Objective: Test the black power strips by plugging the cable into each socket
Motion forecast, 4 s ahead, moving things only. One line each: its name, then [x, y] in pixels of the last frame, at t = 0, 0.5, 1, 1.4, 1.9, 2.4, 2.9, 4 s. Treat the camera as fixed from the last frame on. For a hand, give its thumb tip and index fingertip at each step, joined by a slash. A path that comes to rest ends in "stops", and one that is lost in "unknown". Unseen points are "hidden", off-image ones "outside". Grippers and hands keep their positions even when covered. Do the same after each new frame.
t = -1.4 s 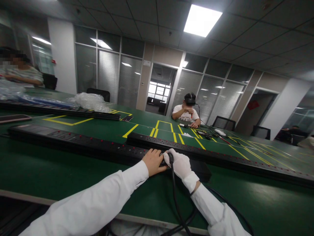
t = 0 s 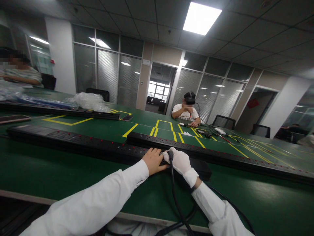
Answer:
black power cable with plug: [174, 194] [174, 194] [175, 194] [174, 194] [174, 194] [174, 194] [174, 194] [196, 193]
right hand: [165, 154]/[170, 153] [166, 154]/[169, 152] [166, 153]/[169, 153] [166, 154]/[167, 152] [166, 153]/[168, 153] [165, 154]/[169, 152] [165, 153]/[169, 151] [181, 148]/[180, 154]

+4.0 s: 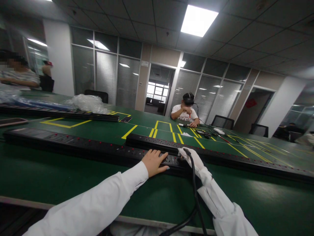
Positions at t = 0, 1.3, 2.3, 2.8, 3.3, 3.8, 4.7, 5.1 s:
long black power strip: [107, 151] [109, 152] [101, 150] stops
black power cable with plug: [196, 194] [184, 196] [178, 194] stops
right hand: [181, 149]/[180, 155] [175, 158]/[177, 153] [169, 155]/[172, 155] stops

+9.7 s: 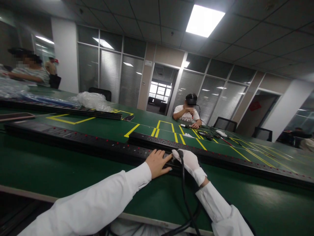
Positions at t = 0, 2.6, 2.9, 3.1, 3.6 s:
long black power strip: [104, 147] [109, 149] [110, 149] [105, 148] [105, 153]
black power cable with plug: [184, 194] [209, 190] stops
left hand: [171, 168]/[173, 154] [116, 158]/[123, 140] [85, 143]/[89, 128] [82, 146]/[89, 134] [76, 150]/[82, 134]
right hand: [174, 151]/[178, 157] [219, 172]/[215, 160] [183, 170]/[178, 152] [175, 174]/[174, 158] [178, 174]/[178, 160]

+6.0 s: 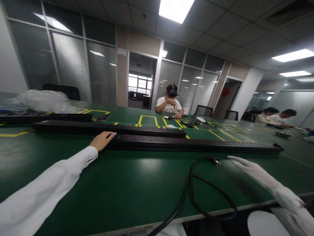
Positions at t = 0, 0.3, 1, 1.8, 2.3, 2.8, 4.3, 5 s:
long black power strip: [196, 145] [201, 145] [220, 154] [216, 158] [219, 157] [226, 168] [217, 162] [219, 163]
black power cable with plug: [191, 184] [191, 184] [179, 188] [170, 175] [176, 172] hidden [164, 181] [154, 196]
left hand: [114, 134]/[114, 133] [129, 136]/[125, 136] [145, 152]/[140, 152] [162, 167]/[151, 156] [160, 166]/[150, 155] [158, 175]/[146, 162] [153, 167]/[140, 157] [150, 168]/[145, 155]

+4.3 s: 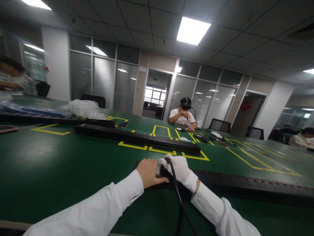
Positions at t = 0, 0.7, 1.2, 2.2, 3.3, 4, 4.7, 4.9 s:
black power cable with plug: [179, 197] [168, 211] stops
right hand: [162, 159]/[166, 159] [164, 171]/[165, 162] [163, 171]/[165, 167] stops

